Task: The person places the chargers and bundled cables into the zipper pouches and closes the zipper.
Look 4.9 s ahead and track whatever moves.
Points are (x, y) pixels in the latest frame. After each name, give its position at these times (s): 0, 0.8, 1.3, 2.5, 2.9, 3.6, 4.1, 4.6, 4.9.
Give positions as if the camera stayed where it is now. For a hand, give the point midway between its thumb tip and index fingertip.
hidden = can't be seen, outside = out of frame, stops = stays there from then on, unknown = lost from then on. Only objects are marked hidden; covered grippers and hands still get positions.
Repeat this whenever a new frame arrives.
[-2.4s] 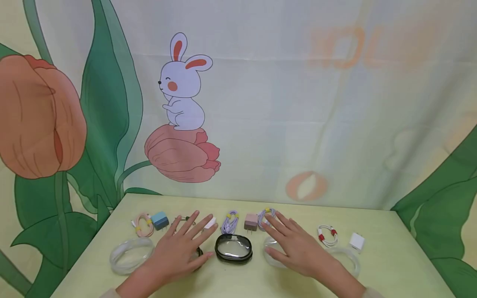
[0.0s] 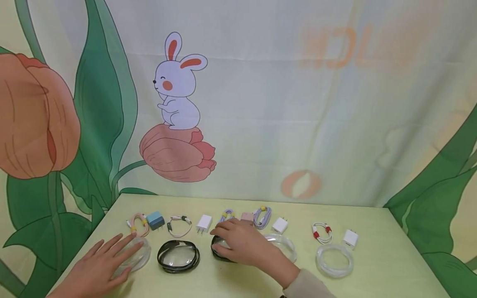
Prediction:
clear zipper pouch with white trim: (132, 256) (133, 255) (132, 256) (131, 259) (128, 259) (123, 262) (117, 263) stops
pink coiled cable with yellow ties: (139, 224) (139, 224) (139, 224) (139, 224) (139, 224) (139, 224) (136, 227) (139, 233) (138, 234)
left hand: (145, 246) (142, 248) (145, 246) (148, 245) (149, 246) (139, 250) stops
right hand: (211, 229) (193, 230) (188, 229) (173, 228) (166, 225) (147, 221) (139, 221) (146, 226) (144, 227)

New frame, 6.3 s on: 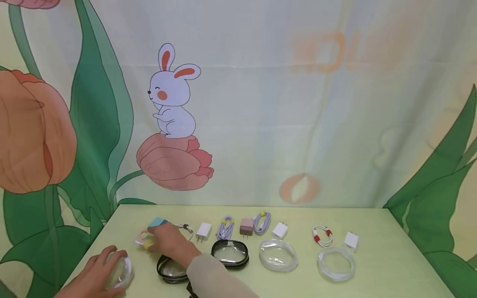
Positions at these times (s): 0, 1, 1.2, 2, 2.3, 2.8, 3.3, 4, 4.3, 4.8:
clear zipper pouch with white trim: (117, 273) (126, 266) (126, 267) (126, 267) (128, 265) (128, 265) (128, 264) (127, 265) (130, 265) (131, 266)
pink coiled cable with yellow ties: (146, 241) (139, 265) (138, 267) (136, 261) (137, 261) (134, 262) (134, 262) (135, 261) (138, 264) (138, 264)
right hand: (152, 229) (144, 252) (144, 255) (142, 250) (143, 254) (142, 256) unknown

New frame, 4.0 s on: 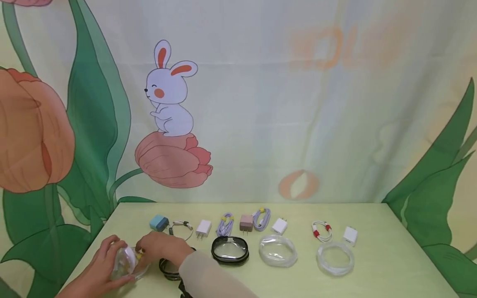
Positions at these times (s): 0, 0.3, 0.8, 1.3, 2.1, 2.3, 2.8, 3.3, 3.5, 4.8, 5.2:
blue charger: (159, 223) (158, 223) (158, 223) (155, 226) (153, 232) (152, 232) (152, 234) (149, 228) (145, 233) (137, 257) (132, 258)
right hand: (144, 248) (151, 225) (161, 212) (160, 220) (155, 223) (156, 222) (157, 225) (154, 221) (152, 224) (147, 251) (145, 245)

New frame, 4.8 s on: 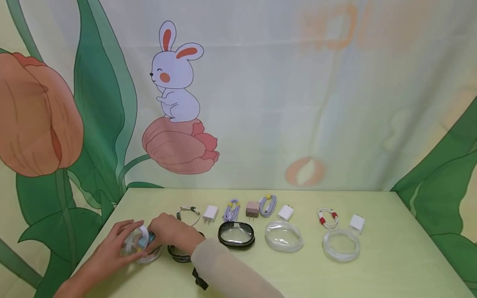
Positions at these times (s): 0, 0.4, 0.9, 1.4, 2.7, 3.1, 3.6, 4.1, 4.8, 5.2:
left hand: (150, 227) (154, 227) (155, 227) (150, 240) (150, 230) (148, 230) (147, 226) (147, 230) (149, 232) (154, 231)
right hand: (156, 236) (154, 230) (158, 230) (165, 217) (156, 230) (154, 229) (156, 225) (163, 226) (165, 229) (161, 234)

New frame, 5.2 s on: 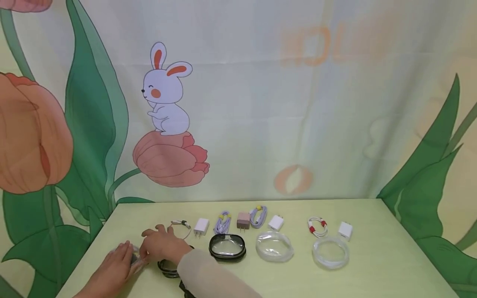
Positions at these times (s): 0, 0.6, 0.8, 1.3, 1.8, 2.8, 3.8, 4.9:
left hand: (143, 245) (142, 250) (141, 246) (139, 245) (138, 245) (138, 247) (175, 249) (181, 255)
right hand: (151, 249) (145, 251) (146, 246) (146, 242) (151, 241) (151, 235) (188, 215) (192, 218)

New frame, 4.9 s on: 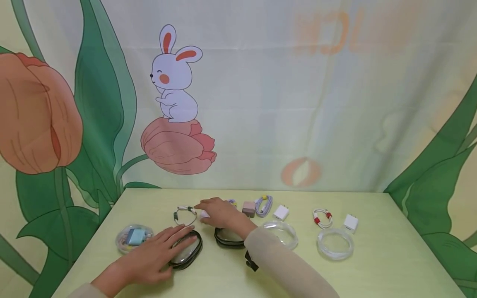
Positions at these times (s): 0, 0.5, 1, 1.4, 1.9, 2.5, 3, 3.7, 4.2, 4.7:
clear zipper pouch with black trim: (185, 249) (184, 249) (177, 248) (177, 248) (175, 251) (169, 252) (171, 249) (175, 245) (176, 241) (178, 240)
left hand: (187, 240) (186, 240) (186, 237) (187, 236) (186, 236) (181, 239) (180, 237) (181, 233) (180, 227) (180, 225)
right hand: (198, 206) (195, 208) (193, 206) (189, 205) (182, 208) (183, 212) (182, 214) (185, 207) (186, 205) (182, 205)

